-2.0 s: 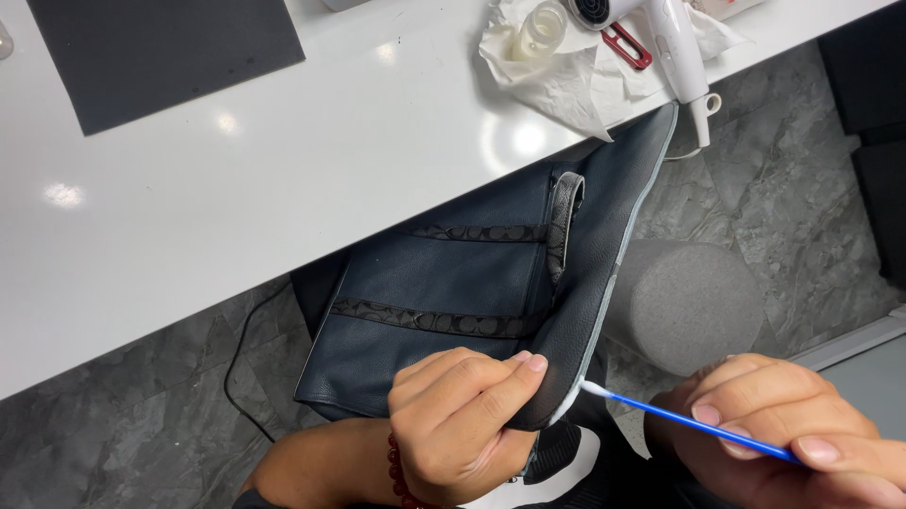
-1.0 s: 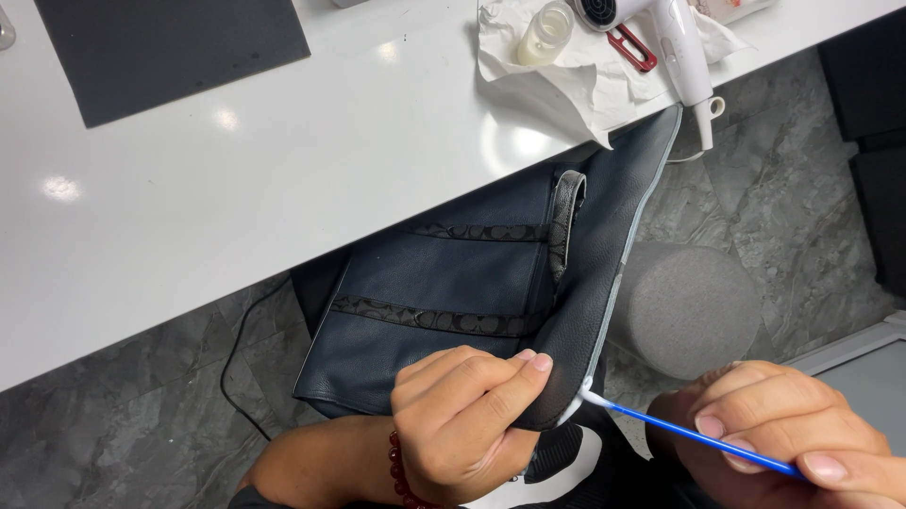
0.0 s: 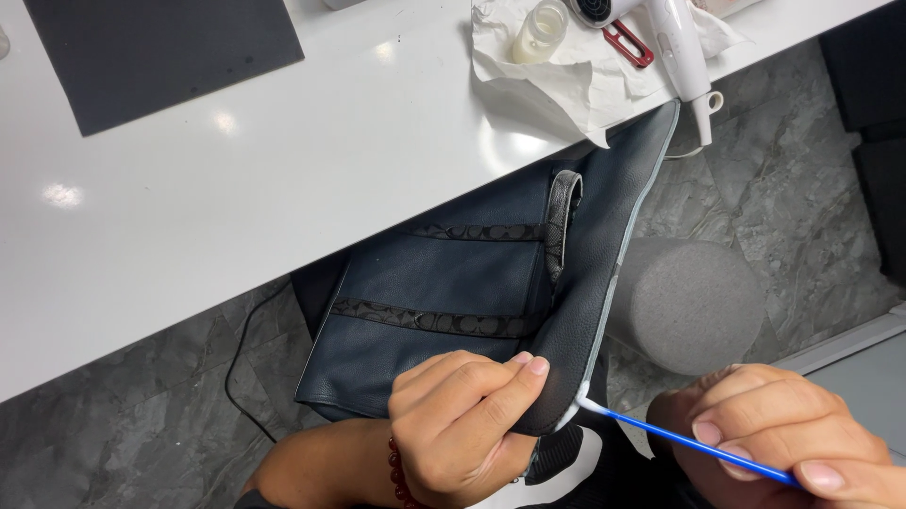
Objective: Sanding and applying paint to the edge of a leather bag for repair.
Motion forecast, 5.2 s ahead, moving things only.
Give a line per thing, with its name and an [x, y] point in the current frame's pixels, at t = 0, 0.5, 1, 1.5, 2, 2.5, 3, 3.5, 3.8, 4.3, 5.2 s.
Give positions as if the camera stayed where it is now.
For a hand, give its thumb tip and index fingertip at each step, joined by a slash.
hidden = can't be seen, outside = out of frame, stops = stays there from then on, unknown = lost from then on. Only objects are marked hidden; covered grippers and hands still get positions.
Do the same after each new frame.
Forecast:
left hand: [526, 401]/[537, 357] [517, 397]/[540, 357] [515, 394]/[540, 358] [514, 391]/[539, 357] [512, 400]/[543, 359] [513, 392]/[542, 360] [526, 385]/[542, 358] [541, 369]/[543, 358] [543, 373]/[544, 359] [539, 371]/[541, 359] [547, 369]/[538, 358]
right hand: [805, 489]/[794, 458] [756, 480]/[798, 472] [795, 494]/[816, 476] [788, 491]/[809, 472] [812, 495]/[821, 475] [792, 493]/[809, 475] [752, 484]/[789, 477] [738, 470]/[760, 470] [777, 499]/[789, 460] outside/[798, 447] outside/[807, 448]

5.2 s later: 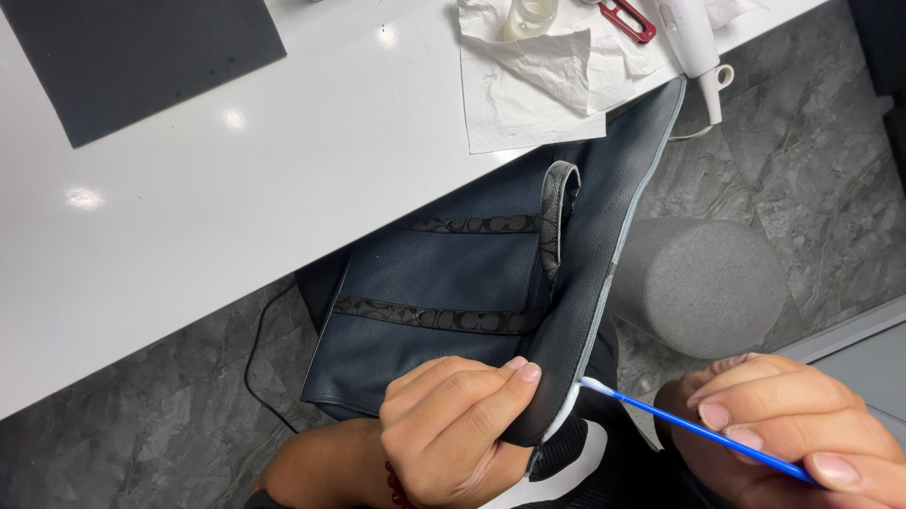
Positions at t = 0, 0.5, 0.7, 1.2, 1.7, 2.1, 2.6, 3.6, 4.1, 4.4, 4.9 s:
dark navy leather bag: [490, 283] [491, 285] [490, 285] [491, 289] [488, 298] [485, 300] [484, 300] [488, 298] stops
blue applicator stick with white tip: [698, 430] [705, 432] [714, 440] [733, 457] [733, 501] outside outside [733, 506] outside [733, 499] [726, 490]
left hand: [542, 372]/[530, 363] [512, 385]/[528, 366] [507, 396]/[532, 366] [503, 404]/[531, 375] [513, 399]/[534, 388] [532, 402]/[537, 393] stops
right hand: outside/[823, 453] outside/[823, 460] outside/[835, 465] outside/[842, 473] [817, 498]/[788, 486] outside outside outside outside outside/[831, 503] outside/[798, 496]

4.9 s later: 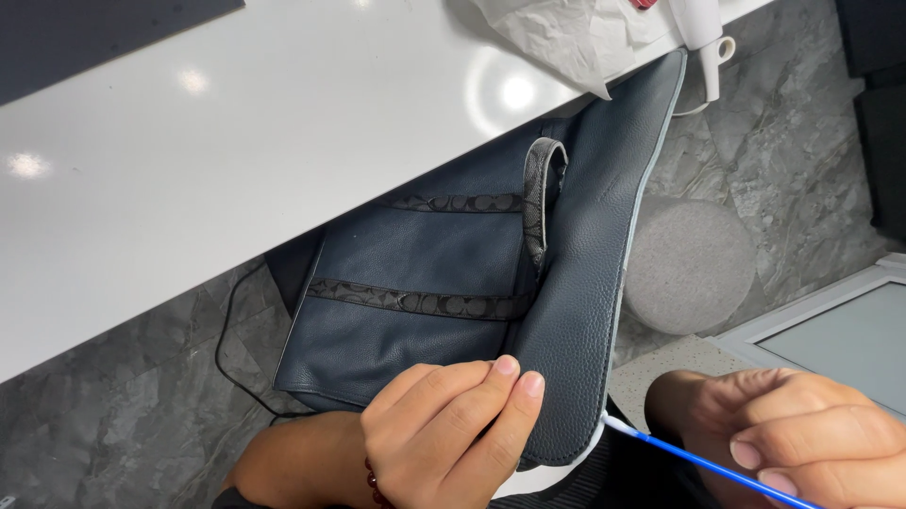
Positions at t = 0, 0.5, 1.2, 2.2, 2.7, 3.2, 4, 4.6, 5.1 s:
blue applicator stick with white tip: [713, 467] [722, 431] [681, 415] [682, 419] [689, 407] [685, 416] stops
left hand: [523, 382]/[536, 375] [502, 405]/[533, 369] [521, 360]/[520, 348] [520, 361]/[521, 354] [529, 360]/[522, 356] [529, 362]/[522, 356] [531, 365]/[523, 357] [529, 361]/[519, 356] [504, 373]/[515, 353]
right hand: [803, 495]/[784, 471] outside/[852, 465] [849, 501]/[772, 426] [828, 488]/[769, 425] [859, 496]/[787, 406] [853, 499]/[777, 423] [782, 486]/[783, 437] [851, 500]/[772, 428] [838, 499]/[778, 431]

